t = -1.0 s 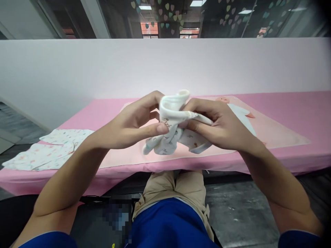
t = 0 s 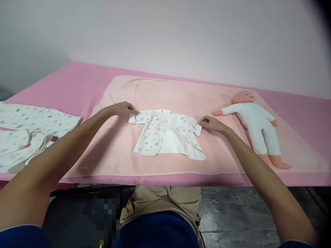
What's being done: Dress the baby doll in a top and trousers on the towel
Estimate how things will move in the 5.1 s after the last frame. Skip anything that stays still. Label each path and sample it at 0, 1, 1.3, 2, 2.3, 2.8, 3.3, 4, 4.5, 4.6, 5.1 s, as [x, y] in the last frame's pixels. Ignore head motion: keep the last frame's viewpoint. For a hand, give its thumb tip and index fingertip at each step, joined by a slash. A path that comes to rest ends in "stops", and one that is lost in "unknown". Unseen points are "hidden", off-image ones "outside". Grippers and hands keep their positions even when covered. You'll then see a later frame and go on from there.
white patterned baby top: [168, 133] [171, 119] [171, 120] [171, 119] [172, 117] [167, 121] [167, 123] [164, 122] stops
left hand: [138, 115]/[133, 114] [172, 111]/[163, 112] [167, 111]/[163, 112] [163, 105]/[161, 106] [152, 103]/[153, 103] [148, 103]/[149, 102] [183, 114]/[176, 115] [171, 106]/[168, 104] [173, 108]/[170, 107] stops
right hand: [197, 124]/[200, 123] [158, 126]/[166, 128] [159, 128]/[165, 128] [166, 128]/[171, 127] [149, 116]/[152, 115] [139, 140]/[131, 128] [196, 132]/[201, 130] [176, 134]/[176, 133] [179, 137]/[179, 137] [181, 136]/[181, 132] [172, 137]/[179, 135]

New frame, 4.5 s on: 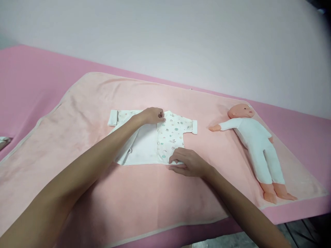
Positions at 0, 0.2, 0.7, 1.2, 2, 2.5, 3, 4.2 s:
white patterned baby top: [154, 138] [154, 139] [154, 138] [153, 136] [155, 136] [153, 135] [153, 135] [143, 143]
baby doll in white bodysuit: [254, 138] [254, 138] [254, 138] [254, 138] [254, 138] [257, 139] [249, 138] [164, 140]
left hand: [164, 121]/[161, 119] [164, 120]/[161, 119] [164, 122]/[160, 120] [166, 121]/[159, 120] [180, 128]/[182, 120] [230, 131]/[224, 122] [222, 124]/[217, 119] [139, 132]/[139, 116]
right hand: [171, 167]/[172, 165] [174, 166]/[174, 158] [162, 168]/[172, 162] [176, 150]/[180, 154] [195, 179]/[184, 164] [272, 136]/[273, 132] [265, 132]/[270, 134] [144, 119]/[140, 109]

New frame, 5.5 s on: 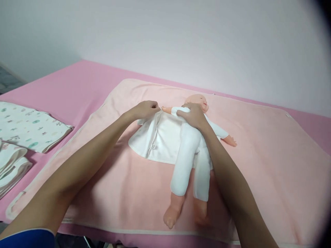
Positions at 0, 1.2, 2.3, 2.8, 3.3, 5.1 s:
white patterned baby top: [167, 140] [186, 137] [194, 138] [173, 132] [180, 133] [186, 129]
baby doll in white bodysuit: [194, 141] [184, 133] [176, 135] [180, 136] [184, 135] [186, 136]
left hand: [160, 111]/[155, 114] [179, 107]/[178, 109] [211, 128]/[201, 124] [213, 109]/[220, 109] [146, 135]/[137, 133] [161, 118]/[159, 110]
right hand: [179, 113]/[189, 115] [205, 120]/[205, 116] [220, 122]/[225, 127] [204, 124]/[202, 126] [215, 152]/[224, 151] [220, 132]/[221, 126]

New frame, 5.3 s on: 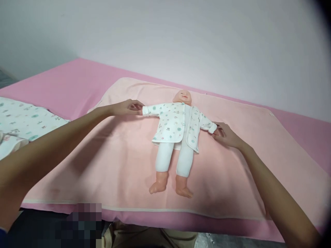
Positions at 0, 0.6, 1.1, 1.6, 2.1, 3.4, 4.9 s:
white patterned baby top: [178, 124] [177, 123] [179, 125] [177, 122] [181, 124] [177, 136] [177, 136]
white baby trousers with teal print: [28, 118] [28, 118] [28, 118] [28, 118] [28, 118] outside hidden
left hand: [143, 114]/[145, 108] [140, 106]/[143, 106] [181, 104]/[179, 104] [184, 105]/[188, 105] [185, 104]/[187, 99] [66, 127]/[42, 126] unknown
right hand: [211, 133]/[209, 125] [219, 126]/[213, 124] [193, 107]/[193, 107] [187, 138]/[194, 134] [182, 142]/[183, 143] outside unknown

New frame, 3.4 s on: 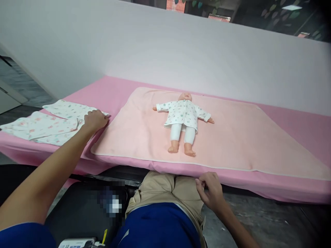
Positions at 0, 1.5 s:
white baby trousers with teal print: [75, 112] [200, 90]
left hand: [117, 113]/[103, 114] [210, 61]/[212, 66]
right hand: [200, 180]/[202, 188] [208, 73]/[214, 69]

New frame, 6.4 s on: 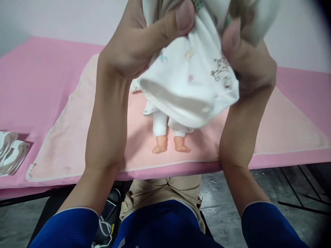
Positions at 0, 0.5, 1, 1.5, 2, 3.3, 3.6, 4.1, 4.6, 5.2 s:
baby doll in white bodysuit: [167, 127] [167, 127] [167, 127] [167, 127] [167, 127] [167, 100] stops
white baby trousers with teal print: hidden [204, 48] [219, 67] [170, 152] [169, 155] [174, 140] [174, 141] [173, 141] [176, 136] [177, 133]

